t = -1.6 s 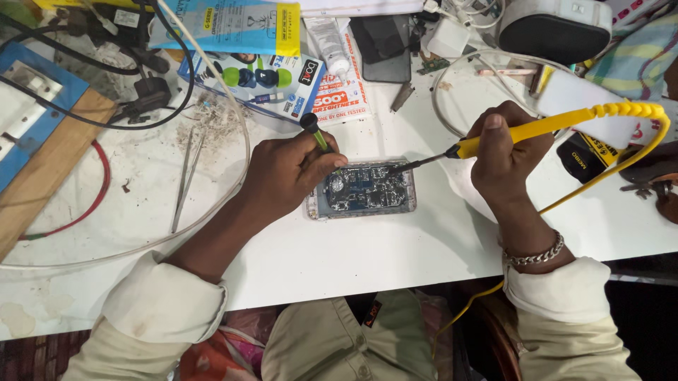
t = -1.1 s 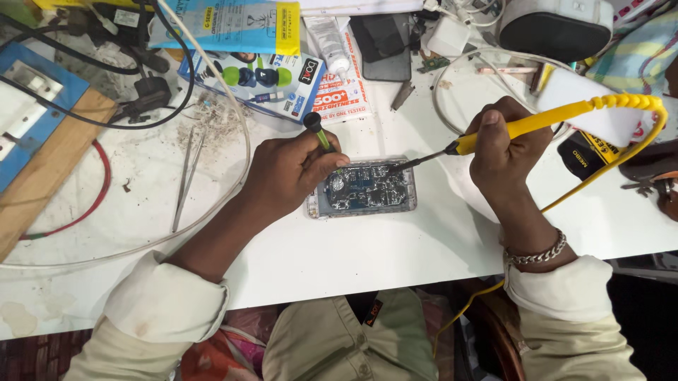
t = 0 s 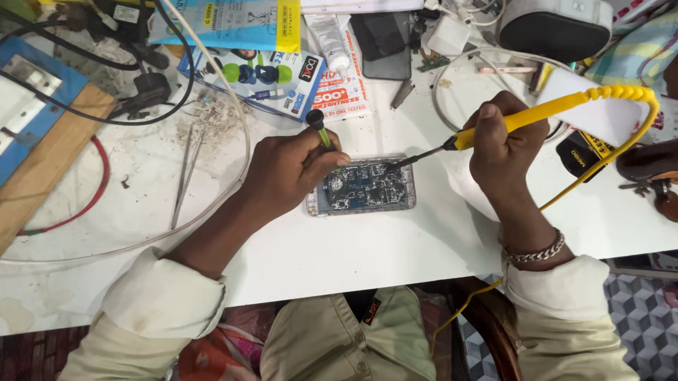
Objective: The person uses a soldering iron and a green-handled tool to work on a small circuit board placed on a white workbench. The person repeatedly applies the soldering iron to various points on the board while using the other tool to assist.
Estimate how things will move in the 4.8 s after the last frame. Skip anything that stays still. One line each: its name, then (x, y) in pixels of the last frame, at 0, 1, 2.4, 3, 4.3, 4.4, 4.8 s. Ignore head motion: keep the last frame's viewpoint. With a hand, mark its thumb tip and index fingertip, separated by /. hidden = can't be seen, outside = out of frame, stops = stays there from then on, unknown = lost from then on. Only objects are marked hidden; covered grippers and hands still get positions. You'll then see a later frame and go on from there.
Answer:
right hand: (488, 103)/(483, 133) (494, 107)/(481, 132) (490, 113)/(488, 147) (499, 110)/(495, 142) (491, 116)/(485, 146) stops

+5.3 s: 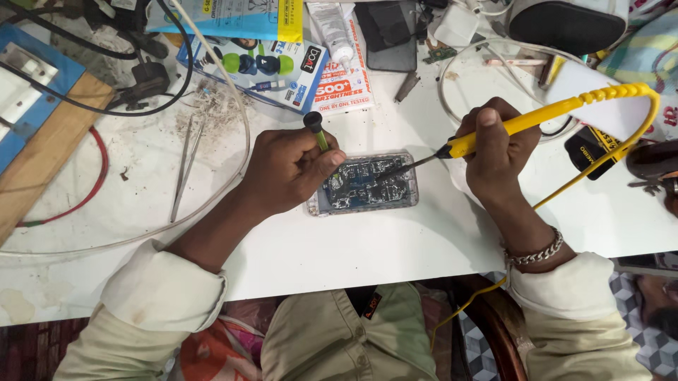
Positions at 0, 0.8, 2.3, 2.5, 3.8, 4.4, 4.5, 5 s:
green and black screwdriver: (322, 142) (326, 150) (310, 123) (315, 128) (315, 131) (313, 129) (306, 127) (298, 124)
left hand: (343, 157)/(331, 158) (346, 168)/(345, 159) (331, 138)/(316, 143) (338, 146)/(323, 145) (338, 147)/(325, 144) (336, 144)/(327, 140) (330, 141)/(321, 139) (325, 133)/(316, 116)
right hand: (491, 110)/(468, 137) (491, 109)/(470, 138) (486, 112)/(469, 138) (487, 112)/(469, 139) (483, 116)/(475, 142) (482, 118)/(477, 145) (480, 121)/(476, 148) (483, 122)/(481, 151)

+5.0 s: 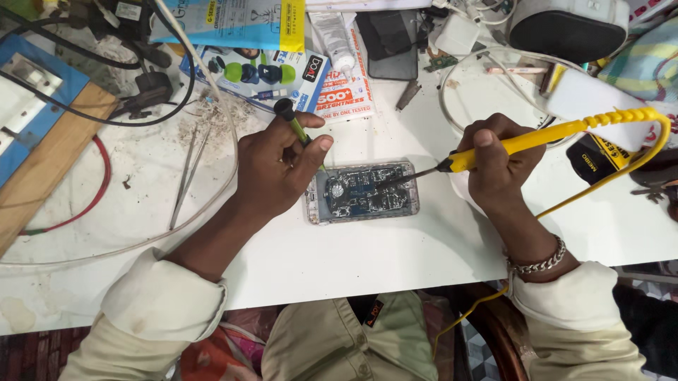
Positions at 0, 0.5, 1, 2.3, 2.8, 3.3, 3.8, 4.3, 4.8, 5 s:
green and black screwdriver: (300, 132) (298, 133) (315, 140) (319, 142) stops
left hand: (327, 141)/(318, 125) (327, 141)/(310, 99) (340, 156)/(331, 114) (341, 161)/(336, 127) (343, 160)/(336, 131) (341, 160)/(336, 129) (342, 162)/(320, 160) (339, 164)/(310, 168) (337, 161)/(335, 136) (339, 159)/(337, 133)

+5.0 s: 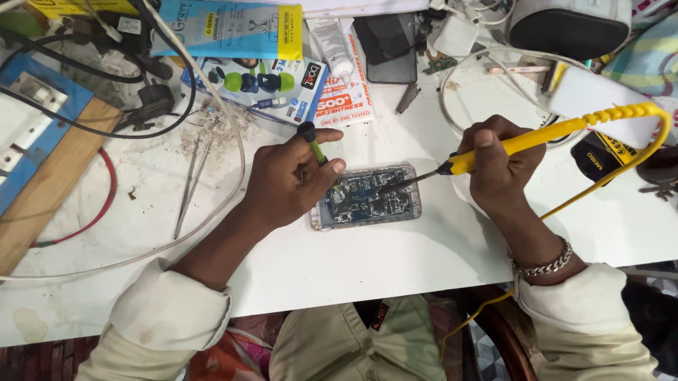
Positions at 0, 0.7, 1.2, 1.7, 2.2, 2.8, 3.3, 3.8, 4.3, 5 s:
yellow soldering iron: (513, 146) (512, 146) (518, 145) (525, 141) (528, 125) (555, 113) (520, 123) (502, 130) (502, 133) (509, 139)
green and black screwdriver: (318, 152) (325, 151) (325, 152) (319, 154) (301, 144) (276, 124) (313, 161) (317, 159) (317, 158) (322, 155)
left hand: (339, 165)/(337, 139) (347, 171)/(343, 147) (347, 174)/(342, 150) (338, 174)/(331, 150) (322, 157)/(319, 123) (284, 125)/(281, 87) (333, 173)/(303, 182) (336, 175)/(305, 179) (339, 176)/(311, 175) (339, 174)/(314, 176)
right hand: (484, 130)/(480, 160) (481, 132)/(479, 159) (490, 131)/(489, 158) (499, 123)/(494, 148) (528, 105)/(512, 126) (581, 86)/(541, 109) (502, 114)/(496, 132) (483, 124)/(475, 140) (485, 125)/(477, 142) (485, 138)/(482, 148)

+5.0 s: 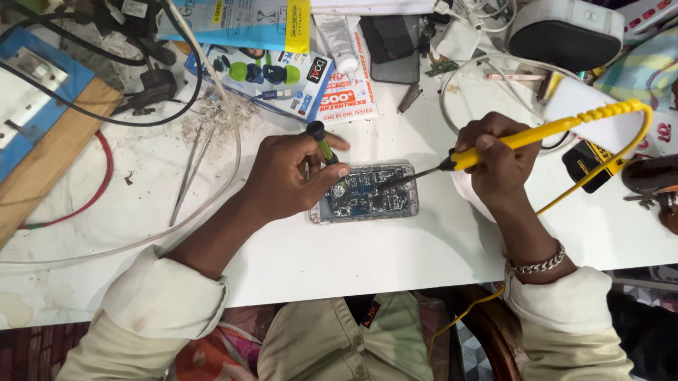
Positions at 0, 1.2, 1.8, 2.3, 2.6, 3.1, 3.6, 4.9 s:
yellow soldering iron: (509, 143) (511, 154) (511, 159) (510, 163) (509, 170) (509, 166) (517, 164) (509, 160)
green and black screwdriver: (326, 150) (330, 155) (335, 159) (337, 159) (338, 160) (317, 144) (318, 145) (328, 146)
left hand: (343, 170)/(317, 171) (350, 171)/(344, 165) (353, 173)/(351, 167) (357, 174)/(352, 170) (358, 175)/(354, 167) (337, 160)/(332, 162) (337, 163)/(317, 168) (351, 167)/(330, 162)
right hand: (486, 141)/(482, 150) (477, 148)/(475, 152) (469, 158)/(459, 163) (469, 163)/(456, 167) (467, 169)/(457, 172) (469, 166)/(455, 163) (471, 161)/(464, 167) (467, 158)/(458, 163)

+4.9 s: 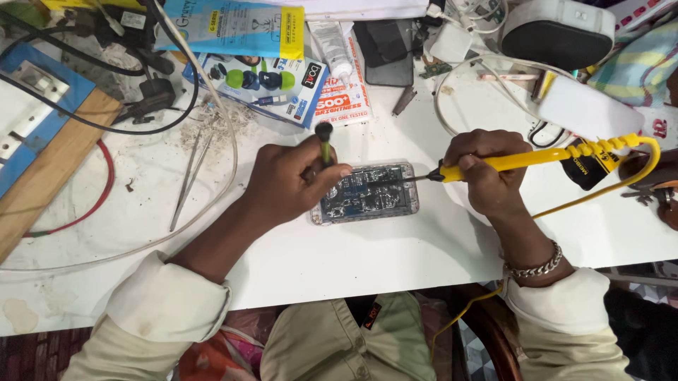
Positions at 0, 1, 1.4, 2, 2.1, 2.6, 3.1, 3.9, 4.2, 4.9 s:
green and black screwdriver: (325, 151) (308, 145) (326, 159) (327, 161) (323, 157) (315, 148) (314, 148) (313, 146) (312, 146) (293, 133)
left hand: (348, 172)/(328, 167) (333, 154)/(316, 160) (348, 171)/(333, 162) (350, 174)/(334, 166) (347, 170)/(333, 164) (338, 166)/(324, 165) (340, 163)/(324, 162) (336, 160)/(331, 161) (336, 160)/(332, 154) (305, 136)/(324, 116)
right hand: (465, 161)/(456, 165) (472, 142)/(464, 158) (462, 147)/(456, 160) (476, 143)/(471, 156) (480, 142)/(476, 152) (470, 156)/(465, 161) (472, 158)/(465, 160) (464, 157)/(457, 161) (460, 158)/(454, 163) (457, 166)/(449, 168)

